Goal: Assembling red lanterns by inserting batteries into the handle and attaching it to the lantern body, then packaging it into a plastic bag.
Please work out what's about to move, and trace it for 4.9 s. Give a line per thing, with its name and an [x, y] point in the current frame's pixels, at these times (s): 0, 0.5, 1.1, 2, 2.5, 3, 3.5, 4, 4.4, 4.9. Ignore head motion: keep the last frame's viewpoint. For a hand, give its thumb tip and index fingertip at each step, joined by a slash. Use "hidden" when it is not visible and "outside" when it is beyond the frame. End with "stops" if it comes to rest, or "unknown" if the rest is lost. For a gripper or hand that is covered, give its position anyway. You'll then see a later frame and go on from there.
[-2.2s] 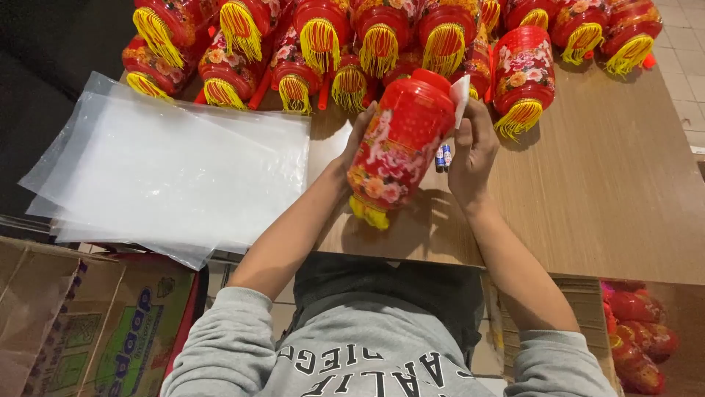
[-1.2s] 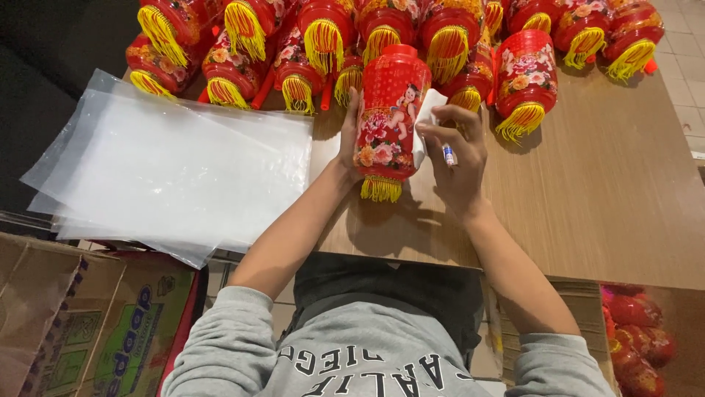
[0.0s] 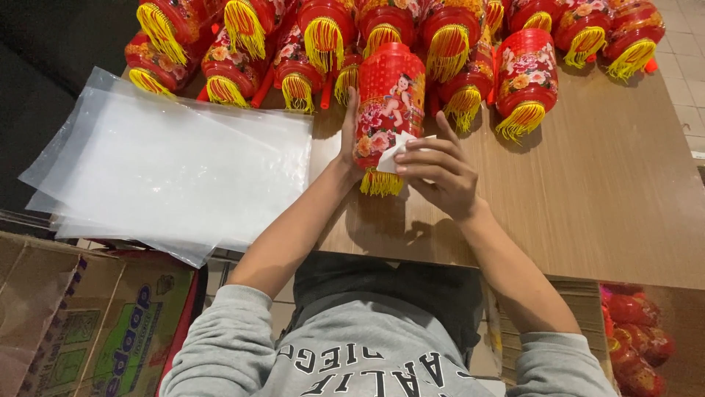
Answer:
red floral lantern with yellow tassel: [389, 111] [395, 113] [384, 106] [393, 109] [387, 106] [394, 109] [390, 107] [385, 104] [388, 106] [406, 130]
white wiping tissue: [397, 153] [403, 153] [427, 142] [394, 168] [408, 170] [395, 166] [416, 151] [409, 154] [408, 160] [429, 124]
left hand: [350, 90]/[401, 89] [347, 90]/[412, 92] [340, 90]/[401, 85] [348, 88]/[404, 93] [340, 86]/[395, 88] [348, 89]/[404, 93] [341, 90]/[396, 91] [341, 91]/[395, 93] [341, 89]/[399, 88] [382, 94]/[425, 105]
right hand: [402, 167]/[397, 170] [396, 169]/[396, 160] [428, 147]/[436, 148] [393, 168]/[409, 167] [407, 177]/[409, 180] [392, 169]/[393, 175] [411, 154]/[410, 150] [404, 154]/[411, 157] [403, 159]/[407, 160] [439, 143]/[424, 120]

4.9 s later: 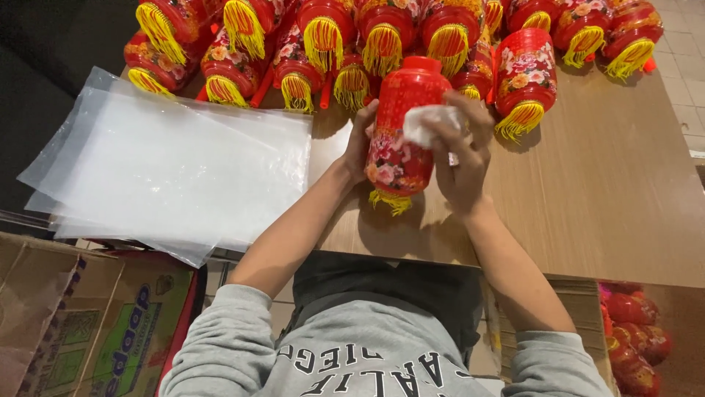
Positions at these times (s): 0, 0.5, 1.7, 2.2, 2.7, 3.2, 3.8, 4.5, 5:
red floral lantern with yellow tassel: [407, 130] [411, 137] [407, 126] [400, 120] [389, 106] [385, 103] [391, 116] [426, 144] [422, 142]
white wiping tissue: [430, 124] [454, 93] [441, 95] [419, 113] [399, 143] [409, 141] [419, 140] [452, 97] [435, 109]
left hand: [383, 94]/[426, 105] [382, 112]/[407, 118] [381, 69]/[430, 115] [365, 87]/[420, 98] [356, 88]/[405, 88] [340, 87]/[404, 86] [354, 97]/[411, 89] [420, 168]/[419, 105] [416, 161]/[417, 101]
right hand: [440, 143]/[424, 120] [459, 150]/[457, 85] [435, 167]/[441, 94] [418, 183]/[400, 130] [396, 182]/[388, 173] [402, 161]/[400, 159] [411, 160]/[415, 142] [484, 108]/[450, 85] [446, 128]/[439, 101]

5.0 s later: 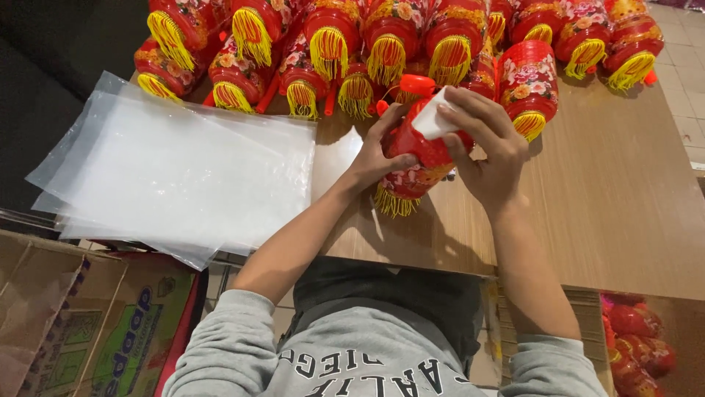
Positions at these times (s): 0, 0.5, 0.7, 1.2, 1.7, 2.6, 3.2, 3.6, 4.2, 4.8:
red floral lantern with yellow tassel: [423, 148] [427, 168] [423, 172] [415, 180] [408, 175] [397, 144] [403, 146] [395, 140] [369, 123] [333, 115]
white wiping tissue: [435, 116] [413, 95] [411, 105] [403, 113] [435, 87] [462, 77] [438, 73] [457, 80] [447, 96] [440, 108]
red plastic lantern handle: [416, 85] [428, 109] [427, 115] [424, 119] [434, 114] [457, 103] hidden hidden [410, 131] [450, 119]
left hand: [417, 167]/[418, 108] [406, 180]/[427, 126] [404, 178]/[430, 130] [397, 166]/[437, 138] [399, 150]/[433, 132] [339, 182]/[365, 162] [324, 181]/[345, 159] [310, 185]/[330, 161] [344, 105]/[357, 84] [348, 152]/[361, 93]
right hand: [446, 135]/[439, 109] [449, 89]/[417, 94] [435, 105]/[416, 110] [436, 102]/[412, 110] [475, 71]/[437, 88] [477, 104]/[463, 75] [435, 96]/[420, 91] [463, 88]/[449, 78] [395, 142]/[397, 126] [439, 131]/[449, 113]

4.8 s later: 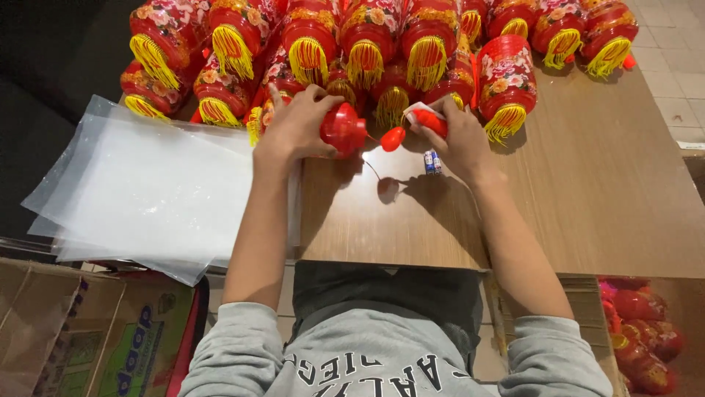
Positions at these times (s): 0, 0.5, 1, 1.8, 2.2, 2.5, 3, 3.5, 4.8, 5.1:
red floral lantern with yellow tassel: [308, 125] [297, 138] stops
white wiping tissue: [419, 110] [410, 128] [399, 131] [409, 135] [412, 135] [414, 128] [408, 133] [409, 139] [419, 133] [434, 131]
red plastic lantern handle: [430, 120] [417, 126] [422, 139] [411, 138] [415, 136] [417, 134] [414, 138] [416, 141] [415, 133] [419, 130]
left hand: [333, 159]/[342, 101] [396, 131]/[403, 114] [386, 131]/[385, 128] [391, 131]/[389, 131] [391, 131]/[395, 130] [390, 132]/[396, 131] [392, 136]/[397, 138] [393, 140]/[393, 137] [395, 137]/[396, 125] [392, 135]/[391, 124]
right hand: [420, 132]/[429, 115] [412, 122]/[416, 113] [400, 142]/[405, 138] [402, 139]/[406, 129] [398, 144]/[409, 120] [403, 141]/[415, 113] [398, 143]/[404, 125] [397, 147]/[401, 133] [412, 139]/[416, 124] [424, 138]/[427, 122]

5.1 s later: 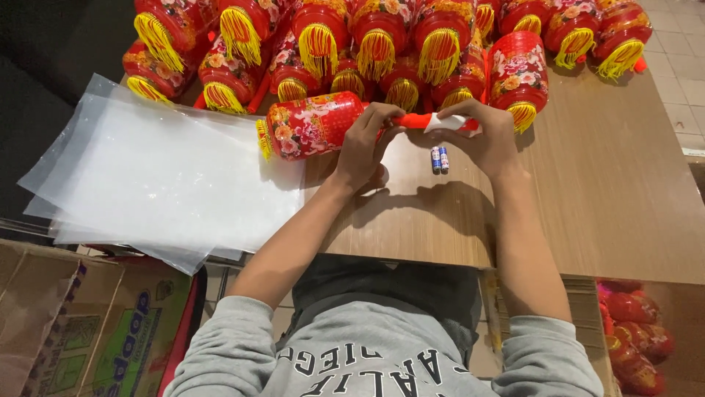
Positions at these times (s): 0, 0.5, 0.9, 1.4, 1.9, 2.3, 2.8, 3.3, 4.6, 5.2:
white wiping tissue: [447, 124] [444, 120] [442, 120] [445, 123] [477, 107] [482, 95] [471, 100] [465, 104] [463, 120] [423, 127]
red plastic lantern handle: [432, 122] [427, 118] [428, 119] [424, 124] [425, 107] [434, 102] [431, 102] [430, 102] [429, 115] [417, 126]
right hand: [436, 131]/[440, 114] [436, 128]/[438, 112] [428, 126]/[428, 108] [426, 128]/[429, 113] [462, 107]/[471, 94] [488, 82]/[482, 83] [494, 91]/[480, 79] [480, 90]/[474, 87] [447, 114]/[449, 103] [417, 132]/[416, 110]

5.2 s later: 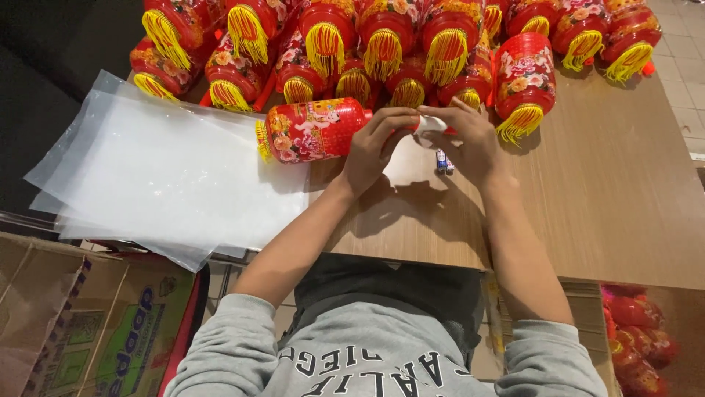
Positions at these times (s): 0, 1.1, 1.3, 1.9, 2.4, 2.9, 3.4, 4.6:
white wiping tissue: [430, 128] [492, 101] [431, 124] [468, 108] [434, 132] [438, 130] [445, 125] [476, 129]
red plastic lantern handle: [424, 127] [439, 113] [420, 120] [437, 136] [433, 132] [429, 128] [432, 125] [428, 108]
left hand: [413, 128]/[421, 120] [403, 121]/[409, 110] [414, 126]/[416, 114] [417, 136]/[420, 123] [417, 134]/[419, 120] [418, 128]/[423, 119] [413, 127]/[416, 117] [392, 110]/[401, 103]
right hand: [424, 133]/[423, 111] [512, 97]/[494, 87] [436, 124]/[432, 110] [468, 102]/[472, 104] [430, 132]/[431, 125] [429, 132]/[430, 113] [435, 130]/[440, 110] [479, 108]/[473, 135]

